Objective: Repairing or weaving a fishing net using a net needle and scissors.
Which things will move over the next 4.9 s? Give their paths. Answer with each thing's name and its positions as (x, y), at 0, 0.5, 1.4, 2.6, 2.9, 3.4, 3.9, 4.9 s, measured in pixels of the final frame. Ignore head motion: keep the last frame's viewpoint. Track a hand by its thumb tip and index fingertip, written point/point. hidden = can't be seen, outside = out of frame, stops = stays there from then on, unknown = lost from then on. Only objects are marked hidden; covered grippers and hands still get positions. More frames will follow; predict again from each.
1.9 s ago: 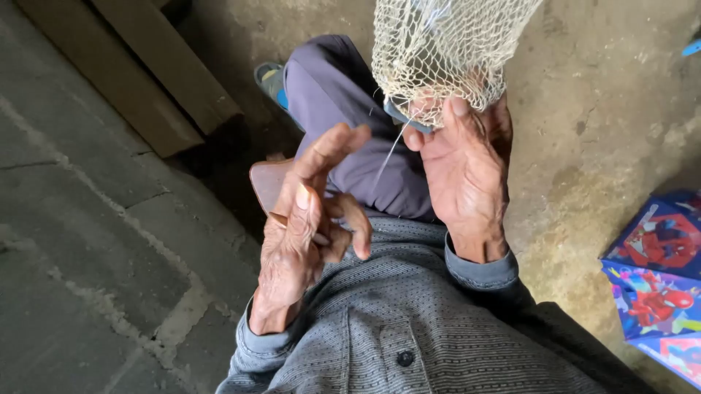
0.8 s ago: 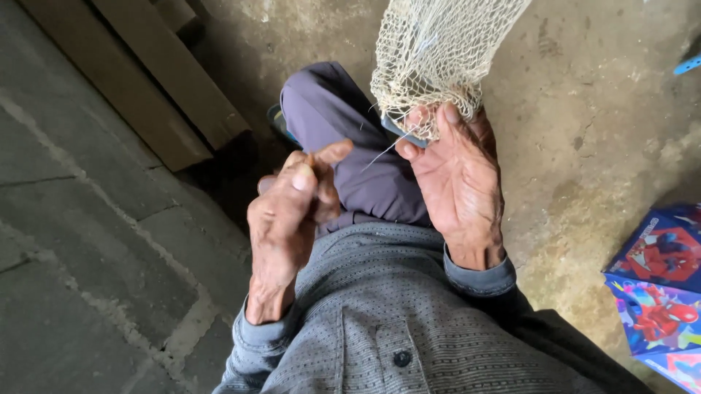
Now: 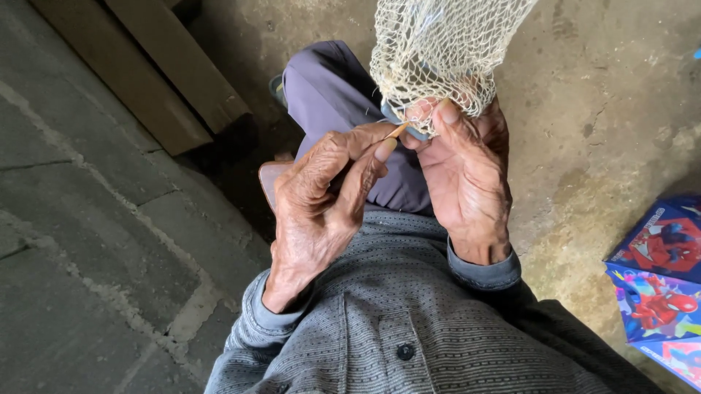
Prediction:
cream mesh fishing net: (440, 55) (436, 63) (430, 71) (424, 77) (422, 76) (420, 73) (412, 71) (443, 75)
slim wooden net needle with line: (378, 144) (379, 140) (382, 155) (345, 167) (351, 165) (386, 157) (416, 148) hidden
left hand: (388, 148)/(396, 143) (376, 159)/(369, 135) (382, 170)/(391, 146) (380, 166)/(361, 157) (380, 163)/(364, 150) (382, 161)/(376, 154) (390, 160)/(392, 130) (276, 152)/(277, 155)
right hand: (441, 112)/(460, 103) (436, 119)/(456, 104) (430, 125)/(444, 113) (423, 129)/(435, 112) (421, 126)/(431, 119) (414, 131)/(429, 134) (402, 145)/(427, 90) (426, 121)/(464, 84)

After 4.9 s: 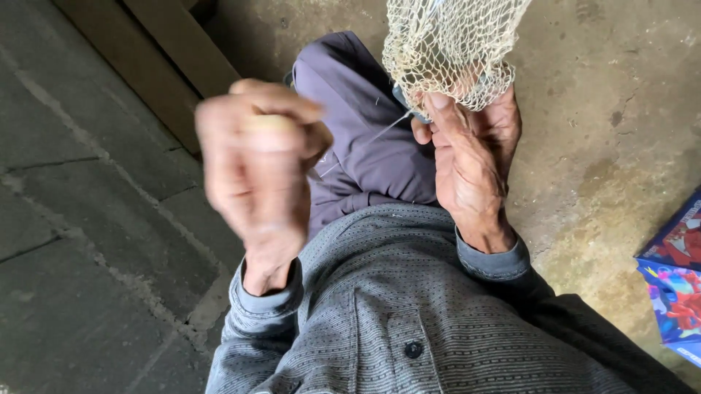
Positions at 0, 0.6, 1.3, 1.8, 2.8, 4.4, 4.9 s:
cream mesh fishing net: (451, 53) (470, 55) (467, 36) (435, 39) (556, 11) (472, 26) (476, 29)
slim wooden net needle with line: hidden (353, 164) (365, 147) (351, 161) (388, 157) (428, 110) (442, 119)
left hand: (277, 124)/(279, 129) (404, 143)/(402, 139) (377, 51)/(396, 92) (346, 73)/(361, 83) (362, 118)/(405, 134) unknown
right hand: (435, 101)/(474, 61) (453, 95)/(505, 54) (472, 96)/(501, 83) (482, 92)/(476, 77) (533, 68)/(536, 100) (477, 71)/(498, 95) (486, 80)/(503, 85)

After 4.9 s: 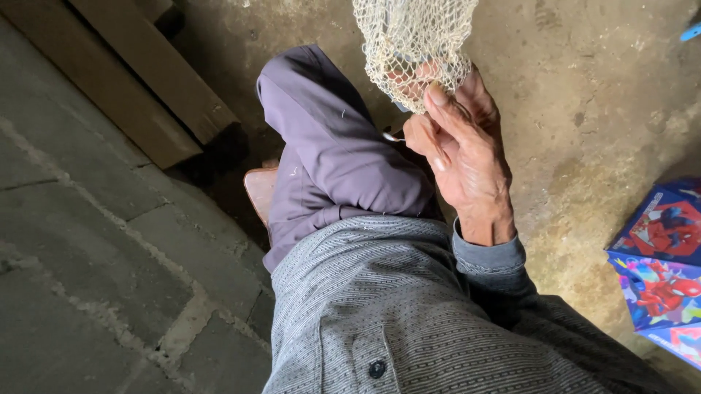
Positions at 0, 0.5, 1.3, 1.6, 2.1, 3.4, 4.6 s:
cream mesh fishing net: (414, 49) (439, 48) (450, 68) (449, 72) (452, 75) (449, 77) (464, 90)
slim wooden net needle with line: (390, 137) (408, 116) (434, 145) (434, 151) hidden hidden hidden
yellow-handled scissors: hidden hidden (398, 188) (397, 168) (414, 166) (426, 171) (460, 199)
right hand: (430, 97)/(444, 102) (450, 92)/(477, 106) (472, 113)/(491, 126) (473, 118)/(487, 130) (482, 114)/(477, 114) (479, 118)/(491, 140) (492, 132)/(479, 118)

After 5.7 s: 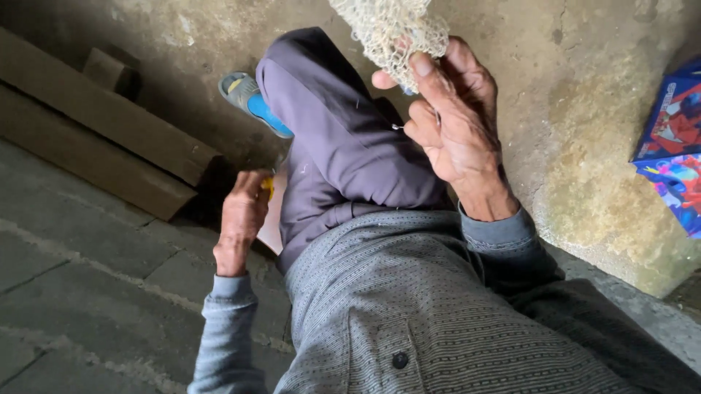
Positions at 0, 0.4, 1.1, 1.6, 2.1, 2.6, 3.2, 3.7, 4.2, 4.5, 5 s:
cream mesh fishing net: (394, 33) (373, 31) (383, 13) outside (304, 25) (267, 54) (289, 32) (280, 22) (280, 22) (288, 25) (292, 28)
slim wooden net needle with line: (395, 127) (385, 133) (384, 122) (362, 113) (358, 122) (354, 118) (348, 113) (332, 151) (352, 131) (334, 150) (361, 127)
yellow-handled scissors: (269, 182) (279, 197) hidden hidden hidden hidden hidden hidden hidden hidden hidden
left hand: (264, 191)/(272, 176) (262, 206)/(286, 193) (295, 202)/(303, 189) (231, 113)/(264, 113) (256, 55)/(253, 41) (154, 122)/(157, 79) (151, 86)/(172, 23) (157, 95)/(132, 64) (142, 97)/(128, 60) (149, 88)/(185, 18) (175, 86)/(193, 33)
right hand: (419, 59)/(409, 49) (404, 57)/(395, 54) (413, 42)/(404, 50) (389, 59)/(382, 66) (380, 94)/(369, 59) (412, 53)/(410, 32) (419, 39)/(413, 55) (476, 6)/(475, 100) outside/(496, 52) outside/(480, 82) (435, 19)/outside

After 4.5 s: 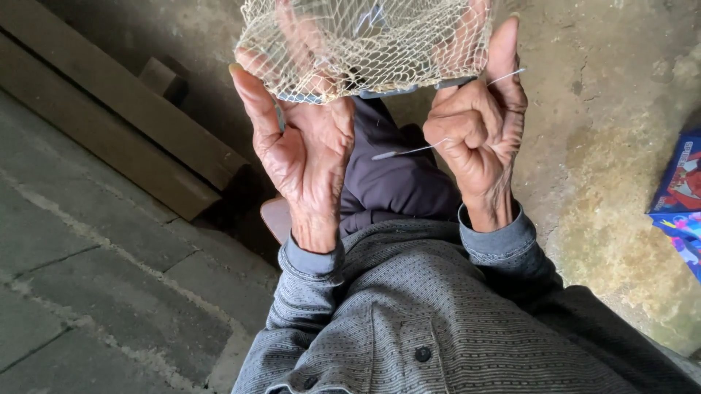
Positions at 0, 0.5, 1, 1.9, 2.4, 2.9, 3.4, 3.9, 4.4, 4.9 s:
cream mesh fishing net: (367, 46) (366, 49) (382, 46) (380, 50) (348, 59) (338, 69) (348, 65) (368, 66) (357, 45) (368, 49)
slim wooden net needle with line: (386, 155) (408, 140) (418, 143) (432, 146) (410, 126) hidden hidden hidden (425, 142) (424, 141)
left hand: (239, 86)/(280, 33) (265, 86)/(285, 46) (392, 110)/(374, 66) (201, 105)/(202, 57) (279, 103)/(296, 63) (293, 109)/(307, 69) (283, 109)/(296, 66) (249, 87)/(286, 62) (154, 116)/(166, 76) (173, 114)/(165, 57)
right hand: (514, 37)/(526, 107) (488, 53)/(475, 33) (464, 69)/(410, 91) (588, 61)/(591, 24) (486, 63)/(450, 55) (435, 84)/(402, 111) (421, 94)/(418, 92) (478, 93)/(460, 99) (559, 71)/(561, 41) (559, 58)/(564, 30)

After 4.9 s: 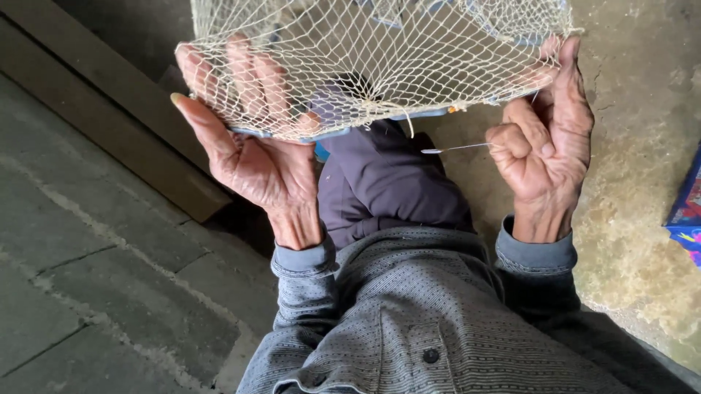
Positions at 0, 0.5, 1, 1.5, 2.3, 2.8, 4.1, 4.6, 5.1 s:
cream mesh fishing net: (378, 63) (335, 70) (391, 57) (367, 59) (378, 71) (327, 62) (370, 79) (368, 85) (391, 83)
slim wooden net needle with line: (432, 151) (415, 147) (397, 141) (437, 158) (427, 152) hidden hidden hidden hidden
left hand: (192, 123)/(186, 70) (275, 103)/(302, 45) (327, 127)/(348, 65) (190, 124)/(182, 87) (227, 120)/(214, 70) (289, 121)/(304, 84) (301, 119)/(306, 95) (319, 121)/(313, 87) (398, 148)/(390, 101)
right hand: (567, 72)/(572, 45) (439, 101)/(399, 117) (477, 86)/(476, 79) (571, 85)/(578, 52) (549, 76)/(548, 52) (438, 89)/(395, 104) (439, 103)/(430, 109) (416, 135)/(423, 134) (421, 118)/(427, 117)

